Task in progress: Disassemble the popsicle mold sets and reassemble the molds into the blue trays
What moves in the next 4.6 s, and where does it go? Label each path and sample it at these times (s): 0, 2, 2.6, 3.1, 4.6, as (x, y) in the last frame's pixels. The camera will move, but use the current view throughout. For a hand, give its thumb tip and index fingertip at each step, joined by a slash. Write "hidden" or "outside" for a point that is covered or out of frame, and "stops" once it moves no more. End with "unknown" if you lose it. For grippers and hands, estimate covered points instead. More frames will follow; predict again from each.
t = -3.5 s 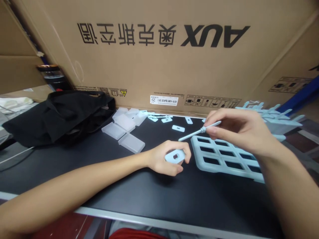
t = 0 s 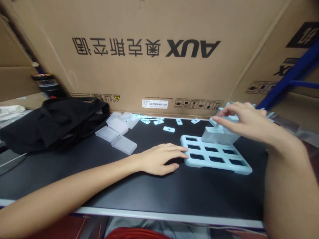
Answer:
translucent popsicle mold cup: hidden (132, 122) (145, 113) (137, 126) (160, 141)
left hand: (178, 165)/(189, 159) (140, 123)/(135, 117) (146, 121)/(144, 109) (131, 131)/(136, 127) (169, 150)/(169, 135)

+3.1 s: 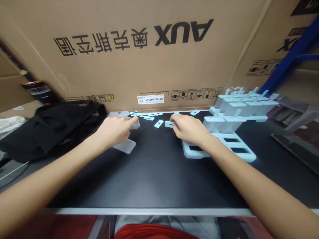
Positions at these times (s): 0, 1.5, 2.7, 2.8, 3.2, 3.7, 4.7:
translucent popsicle mold cup: (133, 123) (154, 137) (161, 161) (161, 158) (161, 158) (100, 112) (101, 116)
blue slotted mold lid: (169, 124) (163, 133) (167, 161) (167, 159) (167, 158) hidden hidden
blue popsicle stick: hidden hidden hidden hidden (153, 114) (159, 112) (171, 121)
left hand: (126, 129)/(131, 125) (164, 144)/(164, 129) (167, 170)/(173, 157) (167, 168)/(173, 154) (168, 167)/(173, 152) (103, 104)/(106, 105) (103, 106)/(105, 110)
right hand: (177, 123)/(174, 124) (167, 132)/(166, 129) (168, 131)/(162, 129) (166, 127)/(161, 126) (161, 116)/(159, 116) (168, 117)/(164, 117) (182, 127)/(178, 127)

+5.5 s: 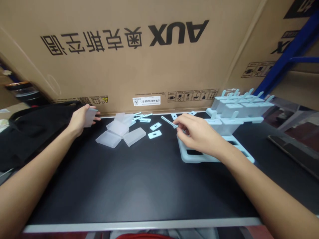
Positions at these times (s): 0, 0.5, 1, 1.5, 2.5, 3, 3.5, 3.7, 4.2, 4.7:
translucent popsicle mold cup: (90, 118) (156, 147) (156, 145) (159, 144) (190, 126) stops
blue slotted mold lid: hidden (162, 144) (161, 142) (163, 142) (193, 117) stops
blue popsicle stick: (170, 123) (179, 119) (170, 133) (168, 138) (198, 112) stops
left hand: (91, 104)/(96, 107) (169, 158)/(171, 142) (168, 155)/(169, 141) (169, 154)/(163, 140) (173, 163)/(187, 157) (175, 165)/(188, 158) (175, 165)/(188, 157) (175, 165)/(186, 158) stops
right hand: (181, 129)/(176, 129) (184, 117)/(190, 111) (172, 132)/(176, 128) (165, 150)/(165, 144) (197, 120)/(198, 116) (197, 118)/(198, 119) (196, 118)/(197, 119) (203, 112)/(200, 113) (204, 117)/(198, 117) (197, 120)/(199, 118)

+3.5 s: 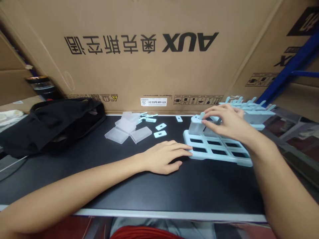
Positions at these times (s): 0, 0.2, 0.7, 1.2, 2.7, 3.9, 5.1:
translucent popsicle mold cup: (141, 135) (141, 135) (141, 135) (141, 135) (141, 135) hidden (157, 137)
blue slotted mold lid: (160, 134) (160, 134) (160, 134) (160, 134) (160, 134) (160, 134) (173, 140)
left hand: (181, 163)/(193, 156) (181, 163)/(191, 157) (180, 163)/(189, 158) (182, 163)/(190, 157) (207, 128)/(202, 124) (162, 124)/(163, 117) (158, 130)/(154, 129)
right hand: (201, 121)/(202, 122) (209, 115)/(205, 116) (209, 121)/(203, 120) (202, 123)/(204, 121) (206, 126)/(206, 123) (202, 121)/(194, 116) (176, 139)/(172, 139)

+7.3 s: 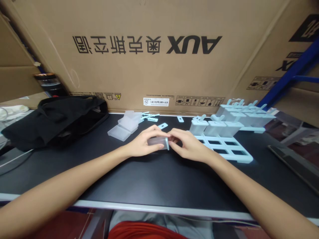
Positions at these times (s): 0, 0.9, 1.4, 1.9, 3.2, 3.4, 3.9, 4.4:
translucent popsicle mold cup: (158, 142) (159, 145) (162, 145) (169, 145) (157, 139) (157, 139) (157, 138) (161, 138)
blue slotted mold lid: (167, 143) (166, 144) (170, 144) (174, 144) (163, 132) (163, 133) (163, 131) (166, 136)
blue popsicle stick: hidden hidden (147, 116) (155, 115) (179, 132) (179, 132) (183, 131) (197, 117)
left hand: (163, 146)/(170, 137) (159, 149)/(167, 145) (166, 156)/(168, 150) (170, 149)/(176, 149) (168, 134)/(164, 129) (168, 134)/(163, 129) (170, 138)/(162, 128) (172, 145)/(165, 133)
right hand: (171, 143)/(167, 144) (172, 134)/(167, 134) (153, 120)/(151, 119) (161, 114)/(163, 119) (168, 135)/(170, 136) (169, 137)/(171, 138) (171, 138)/(172, 139) (190, 116)/(182, 124)

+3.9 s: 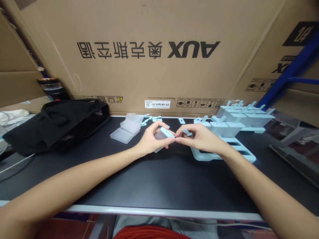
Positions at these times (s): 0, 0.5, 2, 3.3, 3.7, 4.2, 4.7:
translucent popsicle mold cup: (161, 139) (165, 139) (164, 139) (205, 133) (204, 136) stops
blue slotted mold lid: (167, 133) (171, 137) (169, 137) (214, 126) (210, 130) (212, 126) (208, 127)
blue popsicle stick: (186, 132) (201, 118) (175, 135) (220, 122) (214, 125) (217, 122) (211, 122)
left hand: (174, 140)/(166, 130) (177, 147)/(169, 135) (176, 147)/(170, 135) (175, 155)/(176, 152) (177, 154)/(180, 148) (206, 141)/(201, 130) (204, 145)/(196, 139)
right hand: (176, 139)/(176, 140) (194, 117)/(186, 125) (174, 138)/(178, 141) (216, 130)/(216, 126) (212, 134)/(212, 129) (214, 132)/(215, 126) (210, 133)/(211, 129)

